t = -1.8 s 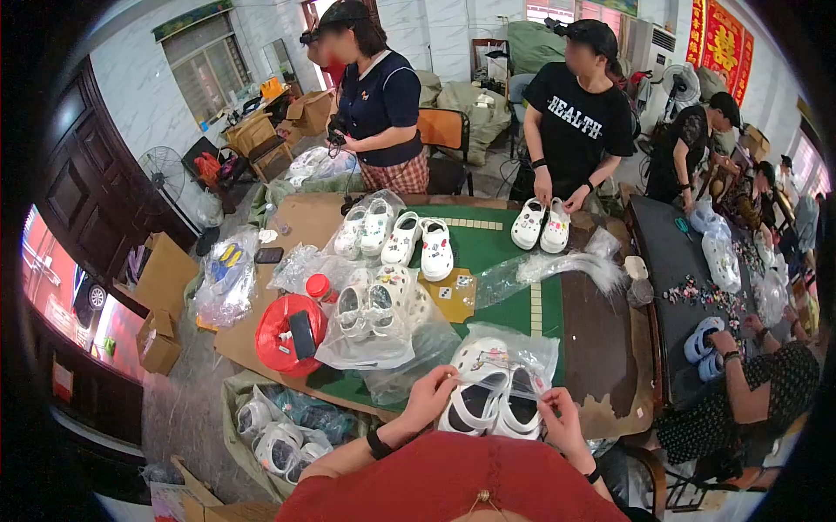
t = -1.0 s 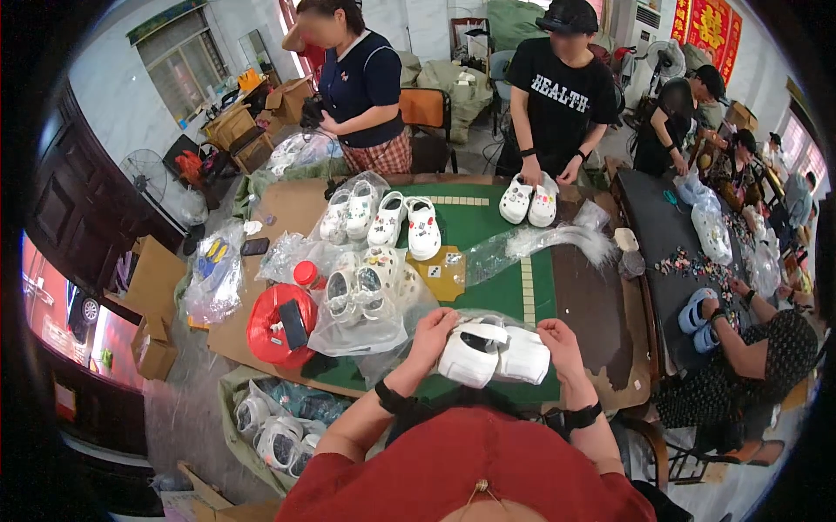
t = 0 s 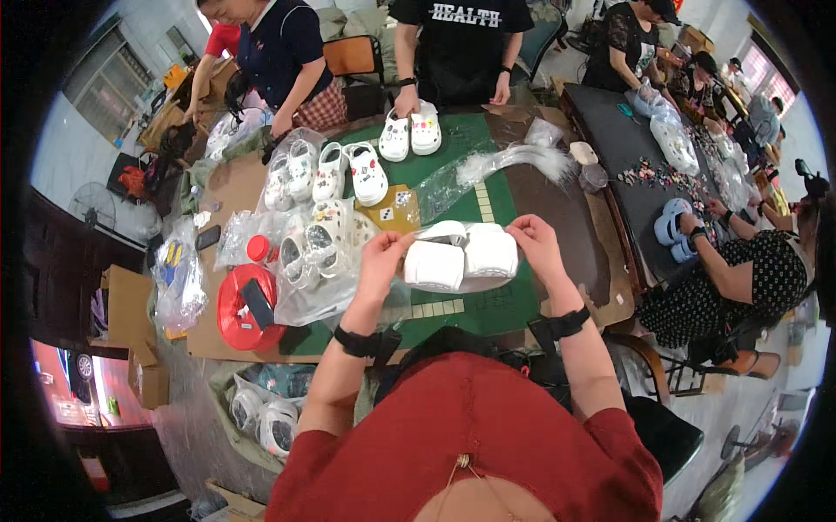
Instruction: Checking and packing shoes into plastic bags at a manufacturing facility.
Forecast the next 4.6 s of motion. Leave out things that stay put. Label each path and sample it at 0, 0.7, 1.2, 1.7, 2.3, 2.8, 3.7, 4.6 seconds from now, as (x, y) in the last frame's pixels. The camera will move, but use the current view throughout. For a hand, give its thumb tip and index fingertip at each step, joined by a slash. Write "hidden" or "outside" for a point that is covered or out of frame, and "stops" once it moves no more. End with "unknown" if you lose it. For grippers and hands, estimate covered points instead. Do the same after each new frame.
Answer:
pair of white clogs in clear plastic bag: (461, 257) (457, 264) (450, 268) (453, 270) (459, 268) (463, 263) (455, 266) (444, 273)
left hand: (410, 236)/(408, 243) (421, 251)/(421, 257) (410, 269)/(410, 273) (410, 282)/(408, 278) (393, 271)/(400, 259) (394, 263)/(401, 256) (422, 311)/(425, 305) (424, 315)/(414, 312)
right hand: (509, 228)/(512, 229) (500, 276)/(506, 266) (474, 278)/(473, 276) (489, 262)/(502, 242) (515, 254)/(519, 251) (526, 251)/(531, 246) (541, 294)/(544, 288) (468, 297)/(478, 285)

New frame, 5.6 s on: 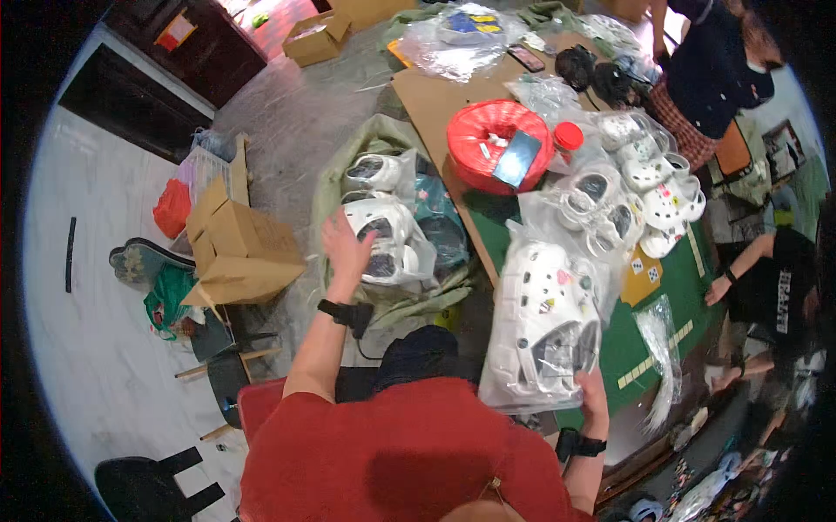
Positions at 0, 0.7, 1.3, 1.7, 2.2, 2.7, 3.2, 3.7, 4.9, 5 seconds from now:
pair of white clogs in clear plastic bag: (546, 320) (370, 194) (355, 208) stops
pair of white clogs in clear plastic bag: (581, 202) (581, 202) (581, 202) (591, 200) (496, 238) (375, 221) (364, 230) stops
pair of white clogs in clear plastic bag: (617, 228) (617, 228) (617, 228) (617, 228) (617, 228) (617, 228) (617, 228) (578, 220) (347, 203) (341, 207)
large green woven sack: (392, 228) (365, 201) (390, 220) (397, 222) (375, 230) (371, 232) (381, 233) (375, 236) (357, 242) (351, 247)
left hand: (371, 233)/(341, 209) (316, 215)/(314, 207) (331, 225)/(312, 215) (340, 248)/(310, 236) (336, 282)/(310, 280) (287, 277)/(294, 269) (285, 262)/(291, 260) (291, 265)/(302, 263) (278, 262)/(292, 258) (268, 267)/(281, 263)
right hand: (576, 373)/(579, 350) (364, 207)/(393, 197) (555, 225)/(588, 203) (576, 229)/(603, 210) (504, 298)/(520, 278) (416, 252)/(400, 233) (550, 230)/(576, 218) (548, 233)/(565, 221) (376, 250)/(365, 233) (375, 260)/(364, 238)

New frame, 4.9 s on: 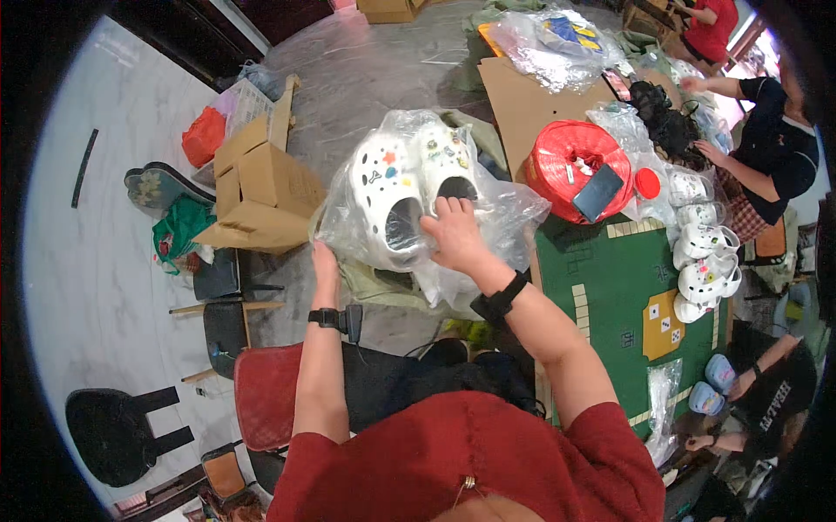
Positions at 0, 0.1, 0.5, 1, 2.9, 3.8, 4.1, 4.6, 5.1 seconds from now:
pair of white clogs in clear plastic bag: (418, 189) (410, 193) (442, 199) (438, 189) (290, 191) stops
large green woven sack: (408, 228) (399, 231) (407, 213) (394, 205) (372, 191) (295, 174) (288, 185) (302, 187) (305, 181)
left hand: (315, 231)/(329, 227) (302, 233)/(315, 230) (341, 219)/(326, 214) (295, 230)/(305, 226) (278, 216)/(282, 220) (219, 188)/(227, 185) (215, 200)/(227, 201) (221, 208)/(233, 210) (217, 198)/(232, 203)
right hand: (436, 249)/(431, 229) (434, 260)/(430, 235) (445, 261)/(461, 228) (428, 249)/(451, 225) (522, 224)/(513, 222) (450, 218)/(449, 223) (440, 201)/(451, 218) (384, 132)/(386, 128) (394, 186)/(416, 142)

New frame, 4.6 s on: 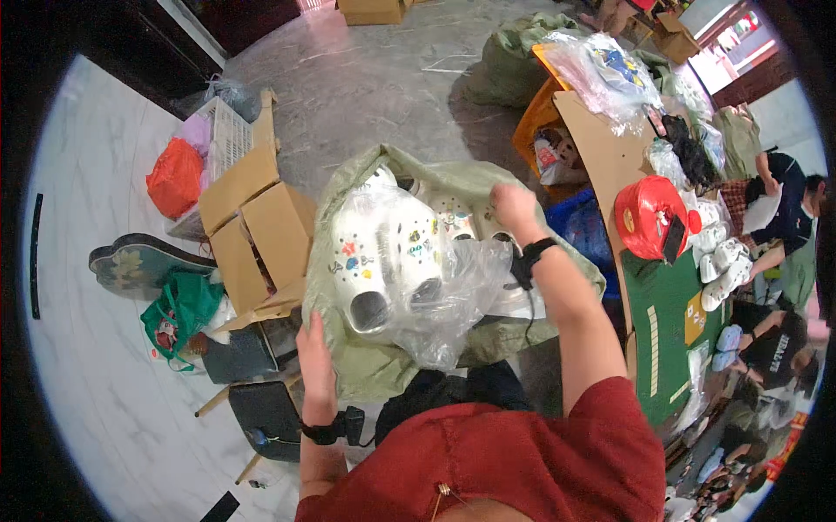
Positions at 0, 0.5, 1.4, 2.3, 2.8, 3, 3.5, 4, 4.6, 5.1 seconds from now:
pair of white clogs in clear plastic bag: (389, 264) (389, 264) (389, 264) (389, 264) (389, 264) (389, 264) (389, 264) (485, 179) (537, 171) (550, 181)
large green woven sack: (438, 271) (429, 262) (492, 262) (492, 223) (507, 164) (507, 162) (520, 167) (497, 170) (497, 170) (497, 181)
left hand: (310, 317)/(317, 309) (305, 306)/(321, 303) (414, 237)/(401, 238) (328, 256)/(338, 244) (465, 149)/(469, 156) (479, 134)/(483, 141) (456, 180)/(424, 161) (483, 204)/(448, 167) (530, 205)/(491, 173) (517, 207)/(472, 163)
right hand: (504, 189)/(503, 183) (534, 255)/(562, 211) (618, 277)/(616, 266) (610, 213)/(607, 198) (603, 207)/(602, 200) (610, 194)/(610, 189) (613, 195)/(626, 195) (546, 191)/(577, 189) (556, 219)/(564, 216) (570, 256)/(566, 256)

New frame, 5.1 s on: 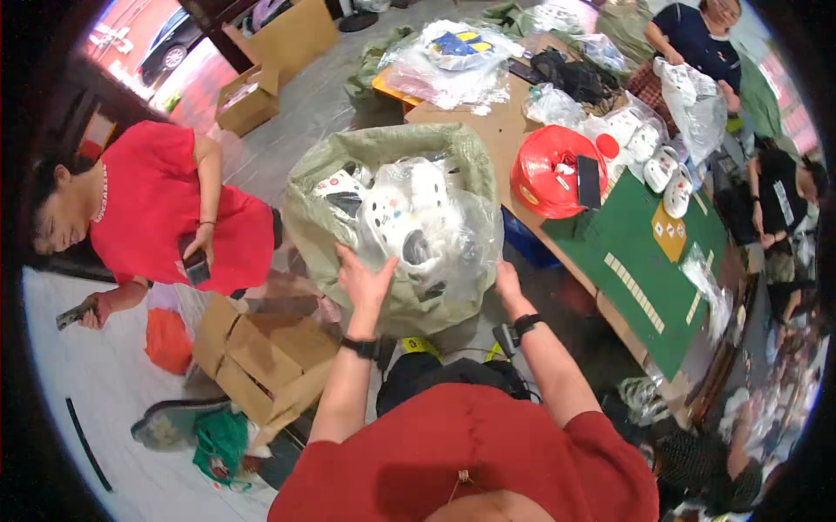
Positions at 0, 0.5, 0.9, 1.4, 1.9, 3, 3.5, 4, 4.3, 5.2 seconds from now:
pair of white clogs in clear plastic bag: (342, 193) (342, 193) (342, 193) (342, 193) (342, 193) (376, 177) (395, 180) (399, 186) stops
pair of white clogs in clear plastic bag: (414, 219) (410, 218) (407, 210) (453, 254) stops
large green woven sack: (395, 228) (397, 231) (404, 225) (408, 226) (407, 228) (379, 224) (404, 221) (414, 235) (437, 231) (437, 231)
left hand: (395, 261)/(339, 247) (434, 280)/(413, 239) (434, 272)/(404, 232) (421, 265)/(387, 234) (349, 247)/(338, 268) (291, 278)/(291, 279) (372, 276)/(363, 278) (393, 271)/(362, 268) (455, 232)/(414, 211) (536, 369)/(520, 343)
right hand: (492, 259)/(492, 258) (493, 264)/(497, 264) (492, 258)/(497, 259) (570, 246)/(565, 242) (576, 251)/(573, 247) (385, 200)/(382, 192) (395, 208)/(390, 199) (578, 239)/(577, 234) (633, 303)/(636, 302) (651, 174)/(662, 156)

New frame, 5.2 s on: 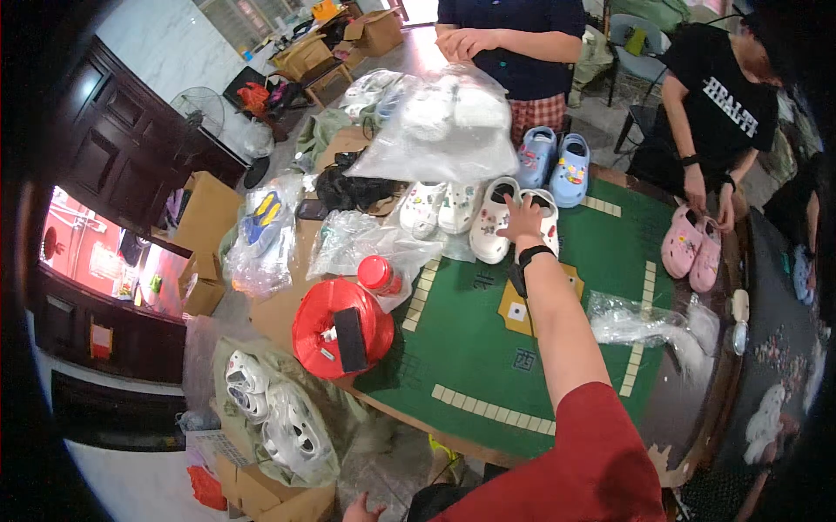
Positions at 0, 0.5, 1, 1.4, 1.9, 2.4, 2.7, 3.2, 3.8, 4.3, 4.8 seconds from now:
white clog with charms: (494, 221) (531, 238) (539, 351) (559, 344) (492, 366) (487, 365) (485, 365) (485, 365) (461, 414) (427, 489) (427, 489)
white clog with charms: (539, 224) (548, 276) (586, 328) (600, 352) (546, 372) (541, 382) stops
crumpled translucent plastic bag: hidden hidden hidden hidden hidden hidden hidden (492, 379) (548, 410) (498, 390) (505, 408)
left hand: (383, 508)/(364, 487) (394, 489)/(378, 469) (518, 401)/(503, 349) (553, 369)/(540, 334) (473, 383)/(471, 357) (482, 417)/(471, 368) (481, 410)/(470, 366) (482, 414)/(469, 367) (482, 405)/(479, 361) (446, 373)/(453, 371) (454, 417)/(451, 357)
right hand: (502, 234)/(510, 196) (525, 246)/(541, 242) (569, 339)/(566, 349) (594, 376)/(588, 386) (530, 381)/(534, 380) (482, 381)/(492, 376) (478, 386)/(483, 377) (484, 396)/(486, 396) (567, 432)/(567, 427) (548, 417)/(547, 401) (581, 418)/(567, 398)

